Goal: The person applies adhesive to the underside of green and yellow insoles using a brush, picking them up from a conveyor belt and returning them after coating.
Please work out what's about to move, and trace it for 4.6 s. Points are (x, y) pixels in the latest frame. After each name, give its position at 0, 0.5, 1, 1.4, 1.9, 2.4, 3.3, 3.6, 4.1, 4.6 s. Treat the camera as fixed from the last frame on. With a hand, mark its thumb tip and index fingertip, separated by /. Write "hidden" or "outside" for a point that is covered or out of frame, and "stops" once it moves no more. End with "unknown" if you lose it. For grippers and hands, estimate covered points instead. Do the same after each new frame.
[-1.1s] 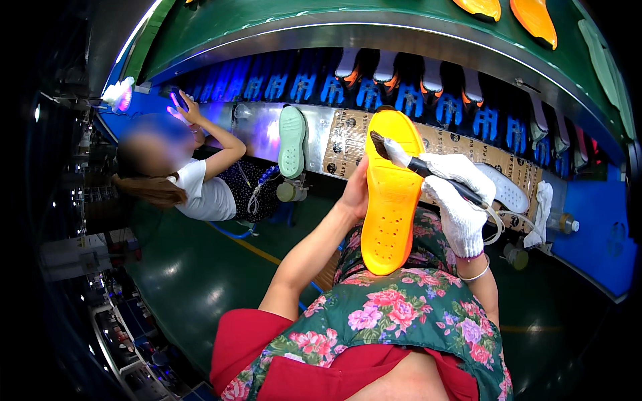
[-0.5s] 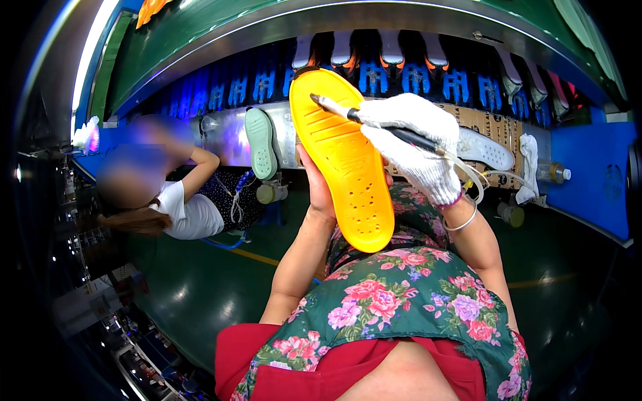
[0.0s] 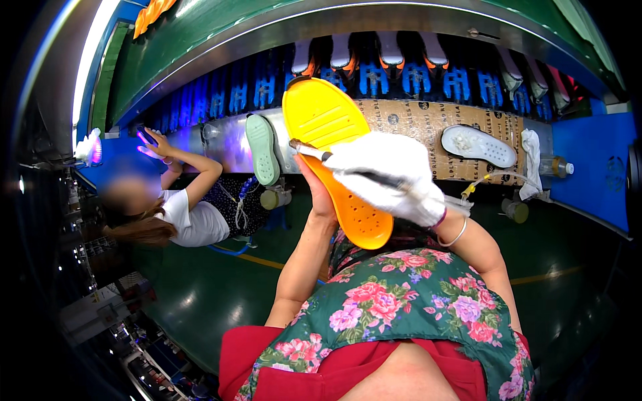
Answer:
yellow insole: (334, 160) (325, 153) (303, 150) (300, 146) (294, 136) (295, 127) (334, 135) (342, 148) (338, 144) (342, 148)
adhesive brush with feed tube: (353, 167) (357, 170) (358, 168) (358, 179) (354, 197) (360, 212) (392, 148) (396, 152) (389, 176) (383, 151)
left hand: (292, 156)/(333, 124) (277, 149)/(318, 116) (259, 145)/(313, 112) (253, 141)/(321, 114) (246, 133)/(312, 99) (244, 118)/(312, 94) (306, 117)/(345, 104) (317, 133)/(348, 117) (290, 152)/(340, 125) (299, 167)/(338, 129)
right hand: (346, 172)/(337, 159) (349, 179)/(341, 168) (350, 183)/(341, 171) (348, 190)/(340, 179) (347, 204)/(335, 200) (350, 222)/(340, 219) (379, 154)/(375, 141) (383, 156)/(379, 144) (377, 180)/(374, 167) (373, 159)/(370, 143)

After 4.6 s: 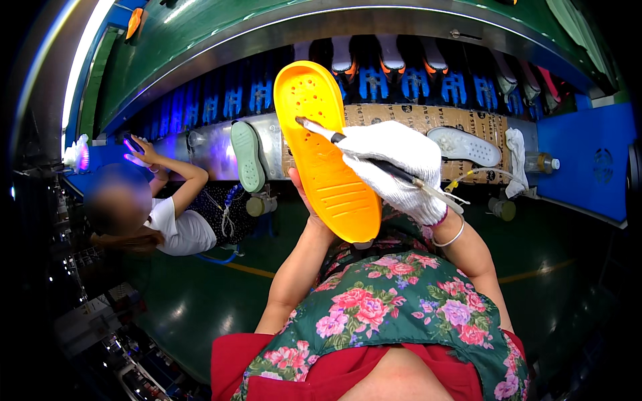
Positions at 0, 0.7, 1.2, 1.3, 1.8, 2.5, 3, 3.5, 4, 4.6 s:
yellow insole: (324, 152) (333, 153) (313, 130) (306, 130) (296, 114) (297, 100) (312, 89) (324, 82) (320, 87) (322, 102)
adhesive brush with feed tube: (363, 152) (359, 142) (340, 164) (340, 167) (349, 157) (354, 170) (357, 174) (353, 185) (348, 201) (362, 169)
left hand: (281, 172)/(320, 134) (303, 171)/(335, 139) (273, 153)/(320, 112) (269, 151)/(316, 109) (259, 135)/(311, 91) (258, 116)/(331, 92) (259, 93)/(342, 83) (266, 75)/(353, 78) (266, 73)/(349, 71) (273, 97)/(335, 87)
right hand: (353, 161)/(349, 145) (349, 147)/(343, 131) (334, 169)/(324, 154) (334, 173)/(325, 158) (334, 173)/(323, 154) (339, 192)/(333, 183) (349, 185)/(343, 172) (346, 197)/(336, 187) (344, 206)/(340, 196) (353, 184)/(350, 171)

